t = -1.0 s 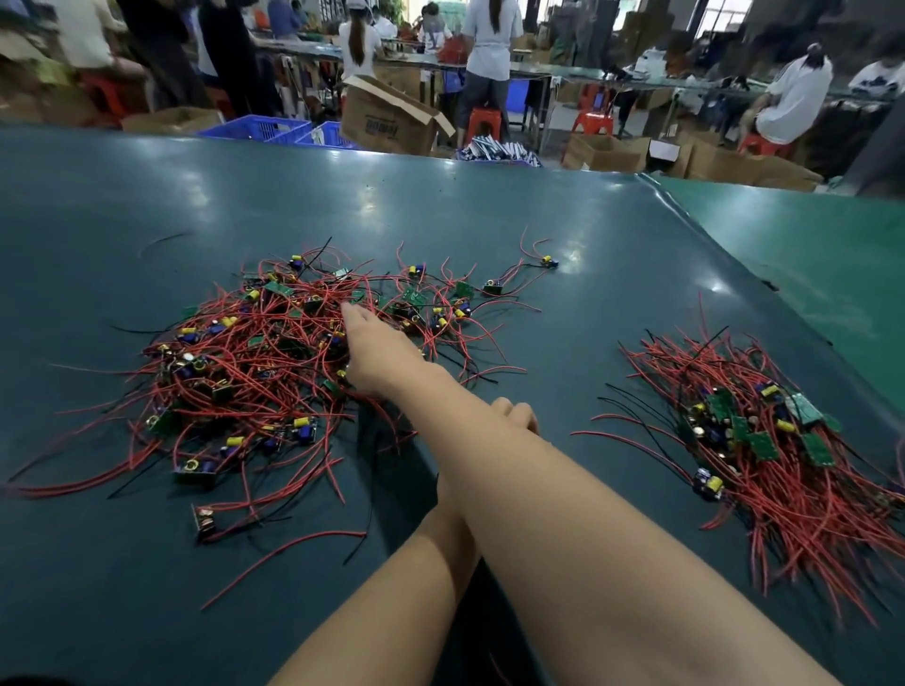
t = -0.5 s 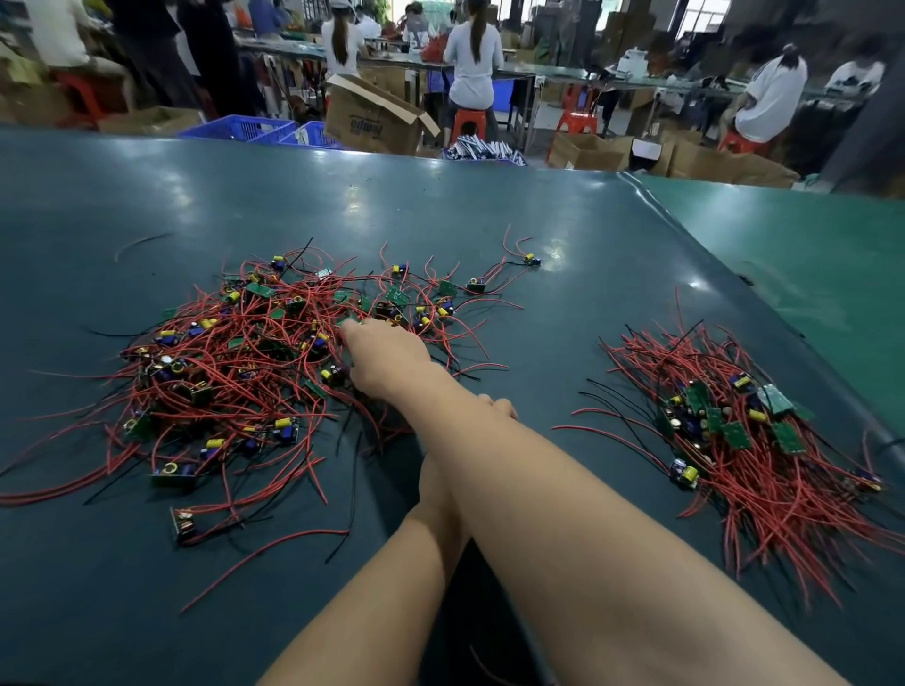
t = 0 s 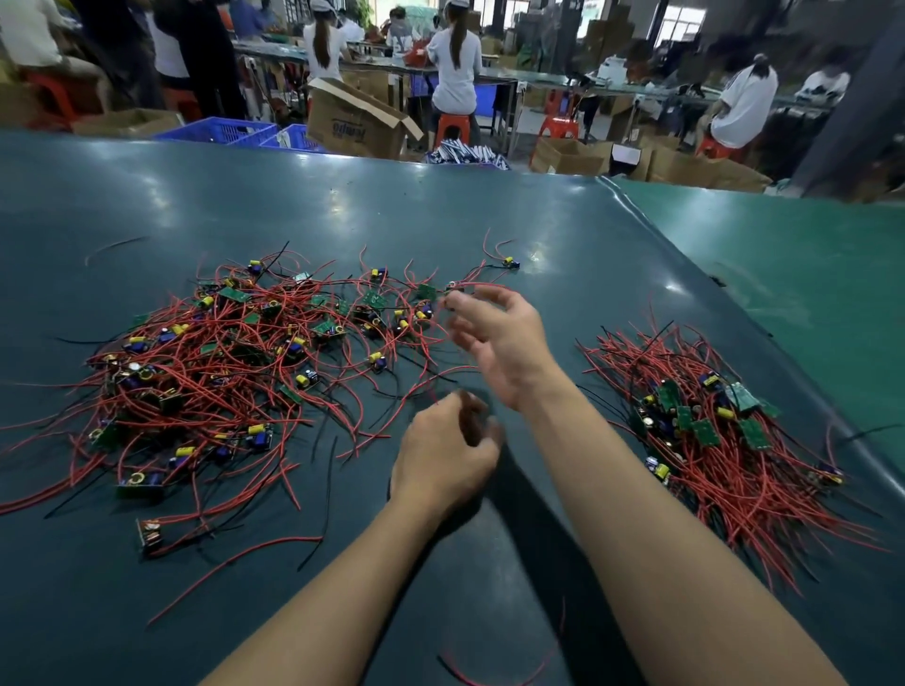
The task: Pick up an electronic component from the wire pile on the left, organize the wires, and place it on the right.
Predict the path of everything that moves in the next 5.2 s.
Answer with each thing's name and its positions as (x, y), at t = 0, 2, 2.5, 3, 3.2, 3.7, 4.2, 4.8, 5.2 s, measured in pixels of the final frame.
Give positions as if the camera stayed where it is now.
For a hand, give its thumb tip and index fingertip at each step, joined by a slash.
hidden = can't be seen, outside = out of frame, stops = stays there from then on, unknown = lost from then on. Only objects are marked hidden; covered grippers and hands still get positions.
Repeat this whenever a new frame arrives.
small green circuit board with red and black wires: hidden (317, 333) (332, 325) (458, 329) (495, 400) (511, 409) (503, 421) (505, 435) (475, 396)
right hand: (448, 298)/(475, 288) (320, 346)/(312, 326) (314, 327)/(331, 315) (457, 316)/(456, 305) (502, 400)/(500, 392) (530, 400)/(523, 392) (525, 394)/(516, 406) (584, 370)/(577, 377) (580, 371)/(570, 384)

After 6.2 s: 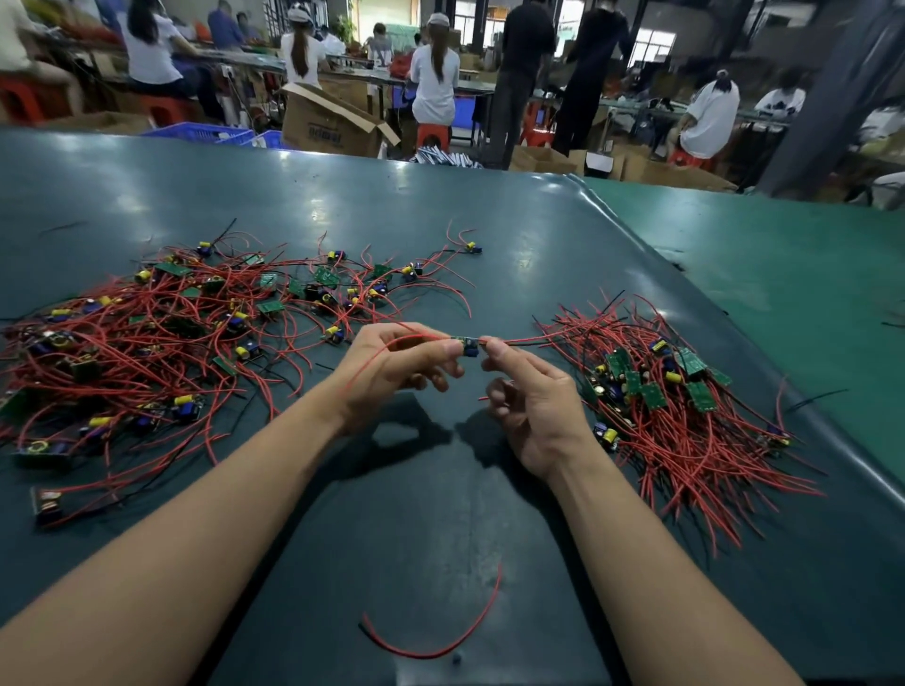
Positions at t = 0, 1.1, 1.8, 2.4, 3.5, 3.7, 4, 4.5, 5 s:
small green circuit board with red and black wires: (470, 347) (457, 361) (412, 334) (463, 359) (469, 385) (465, 388) (465, 364) (463, 378) (476, 357)
left hand: (463, 346)/(465, 353) (452, 357)/(447, 379) (401, 319)/(400, 330) (457, 367)/(459, 356) (462, 381)/(478, 381) (459, 383)/(476, 384) (456, 365)/(470, 361) (458, 379)/(470, 376) (457, 368)/(477, 358)
right hand: (483, 347)/(475, 350) (459, 357)/(454, 352) (509, 339)/(503, 353) (473, 340)/(453, 363) (556, 327)/(549, 344) (567, 320)/(542, 332) (483, 342)/(466, 351) (564, 326)/(550, 329) (457, 353)/(461, 397)

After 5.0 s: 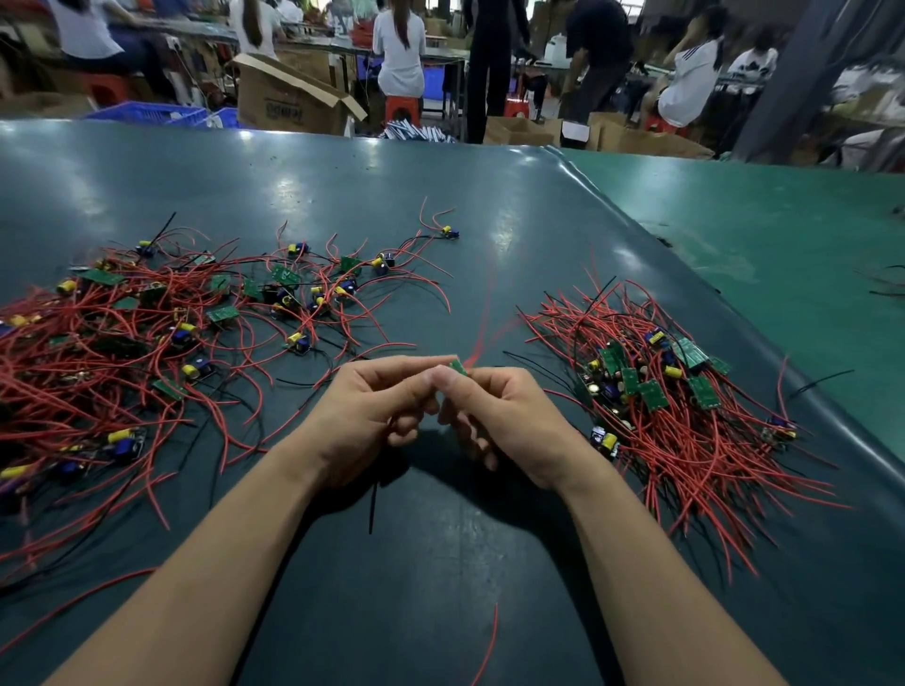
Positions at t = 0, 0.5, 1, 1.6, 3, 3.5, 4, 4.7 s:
small green circuit board with red and black wires: (458, 366) (519, 337) (551, 353) (586, 371) stops
left hand: (437, 381)/(459, 367) (393, 363)/(416, 342) (363, 344)/(383, 338) (371, 336)/(390, 364) (419, 345)/(430, 331) (442, 360)/(428, 355) (430, 368)/(417, 366) (453, 389)/(442, 361)
right hand: (437, 364)/(443, 413) (495, 326)/(495, 386) (551, 335)/(536, 344) (437, 382)/(432, 414) (458, 345)/(422, 372) (456, 356)/(446, 349) (486, 340)/(467, 345) (447, 351)/(437, 357)

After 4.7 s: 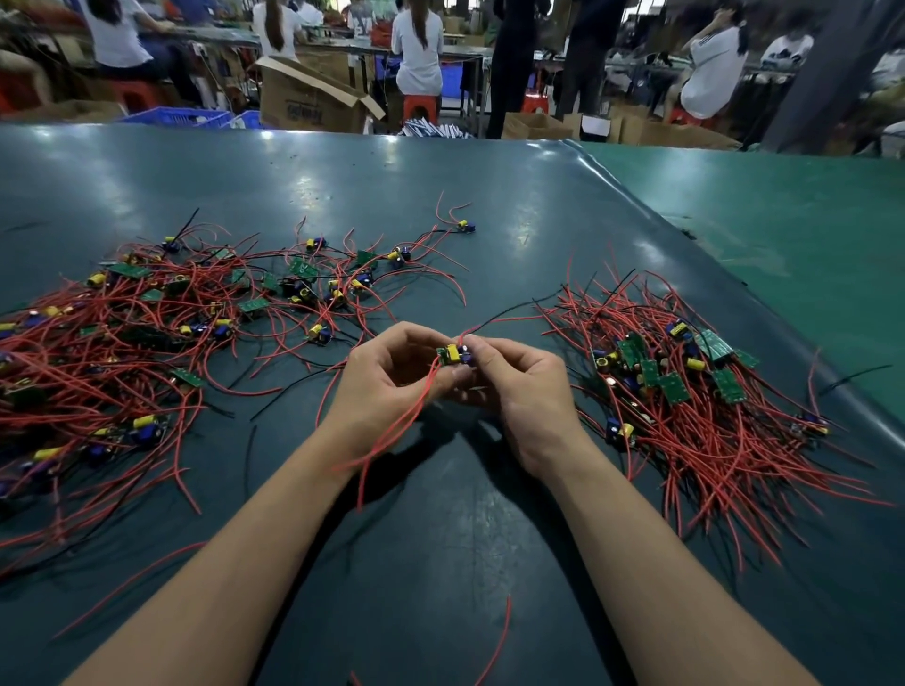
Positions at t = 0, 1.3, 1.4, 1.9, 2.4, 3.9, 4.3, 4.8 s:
small green circuit board with red and black wires: (452, 354) (446, 355) (448, 355) (439, 350) (448, 358) (449, 352) (453, 350) (359, 307)
left hand: (467, 378)/(457, 350) (460, 375)/(448, 367) (461, 379)/(446, 369) (445, 373)/(435, 365) (453, 379)/(449, 372) (454, 373)/(433, 367) (468, 373)/(450, 364) (381, 304)/(360, 315)
right hand: (462, 341)/(451, 346) (533, 305)/(516, 345) (535, 303)/(512, 335) (571, 307)/(543, 326) (587, 305)/(568, 331) (467, 343)/(455, 350) (463, 347)/(459, 355) (521, 324)/(507, 340)

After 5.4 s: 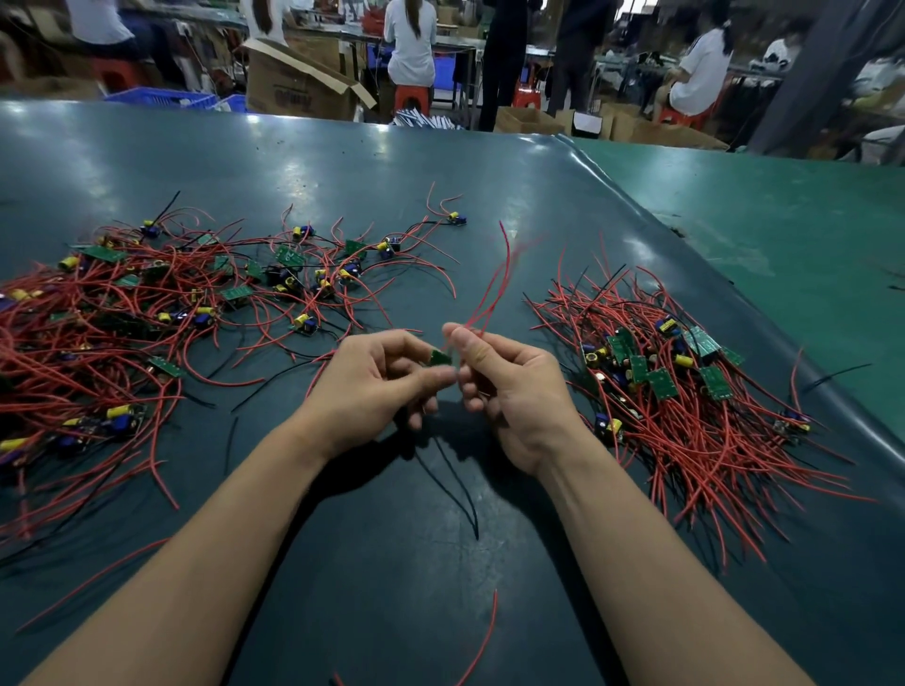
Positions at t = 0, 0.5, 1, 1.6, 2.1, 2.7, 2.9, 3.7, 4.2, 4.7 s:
small green circuit board with red and black wires: (440, 359) (427, 371) (426, 358) (442, 376) (410, 325) (489, 308) (592, 288) (572, 358) stops
left hand: (454, 374)/(439, 369) (441, 404)/(416, 386) (441, 378)/(450, 344) (453, 393)/(458, 388) (422, 335)/(438, 334) (396, 302)/(418, 301) (325, 271)/(361, 286) (340, 279)/(376, 298) (379, 319)/(378, 322) (217, 316)/(215, 299)
right hand: (447, 341)/(443, 342) (544, 302)/(534, 310) (443, 360)/(439, 372) (453, 345)/(450, 354) (534, 311)/(528, 319) (498, 320)/(486, 332) (592, 302)/(569, 314) (618, 341)/(557, 344) (473, 324)/(454, 370) (480, 324)/(460, 369)

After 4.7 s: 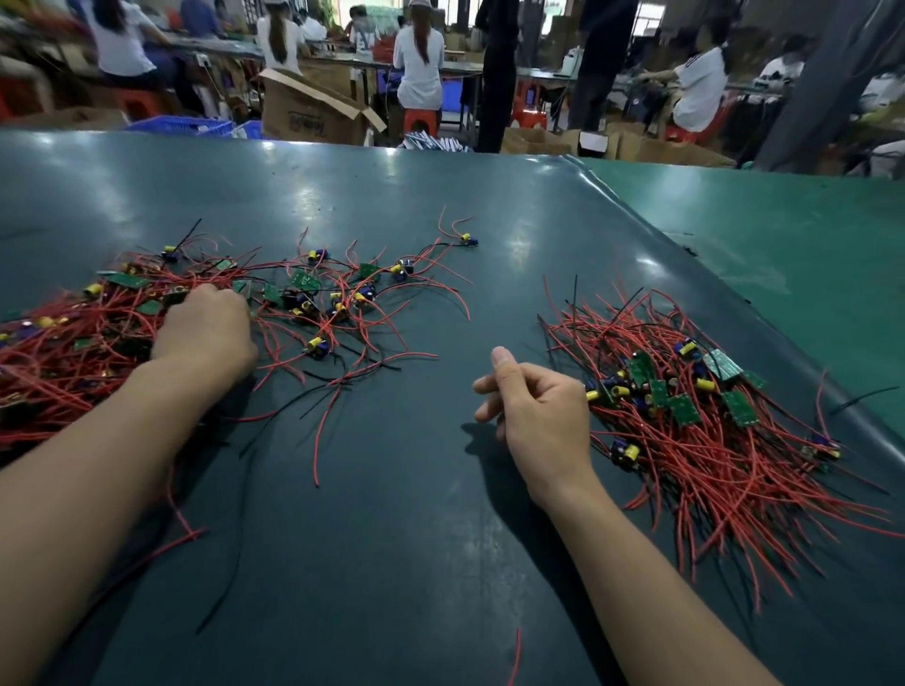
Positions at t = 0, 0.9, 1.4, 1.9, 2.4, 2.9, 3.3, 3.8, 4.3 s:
small green circuit board with red and black wires: hidden (465, 352) (463, 380) (463, 375) (448, 370) (445, 361) (456, 380) (418, 353) (450, 397)
left hand: (234, 340)/(232, 323) (448, 344)/(454, 337) (454, 360)/(449, 360) (459, 384)/(445, 374) (449, 376)/(433, 370) (439, 365)/(425, 360) (465, 395)/(439, 378) (409, 341)/(410, 336) (457, 364)/(469, 386)
right hand: (497, 348)/(477, 394) (484, 348)/(447, 370) (473, 371)/(476, 367) (505, 346)/(502, 360) (576, 332)/(571, 335) (542, 332)/(531, 342) (524, 345)/(512, 350) (509, 358)/(517, 399) (468, 367)/(443, 385)

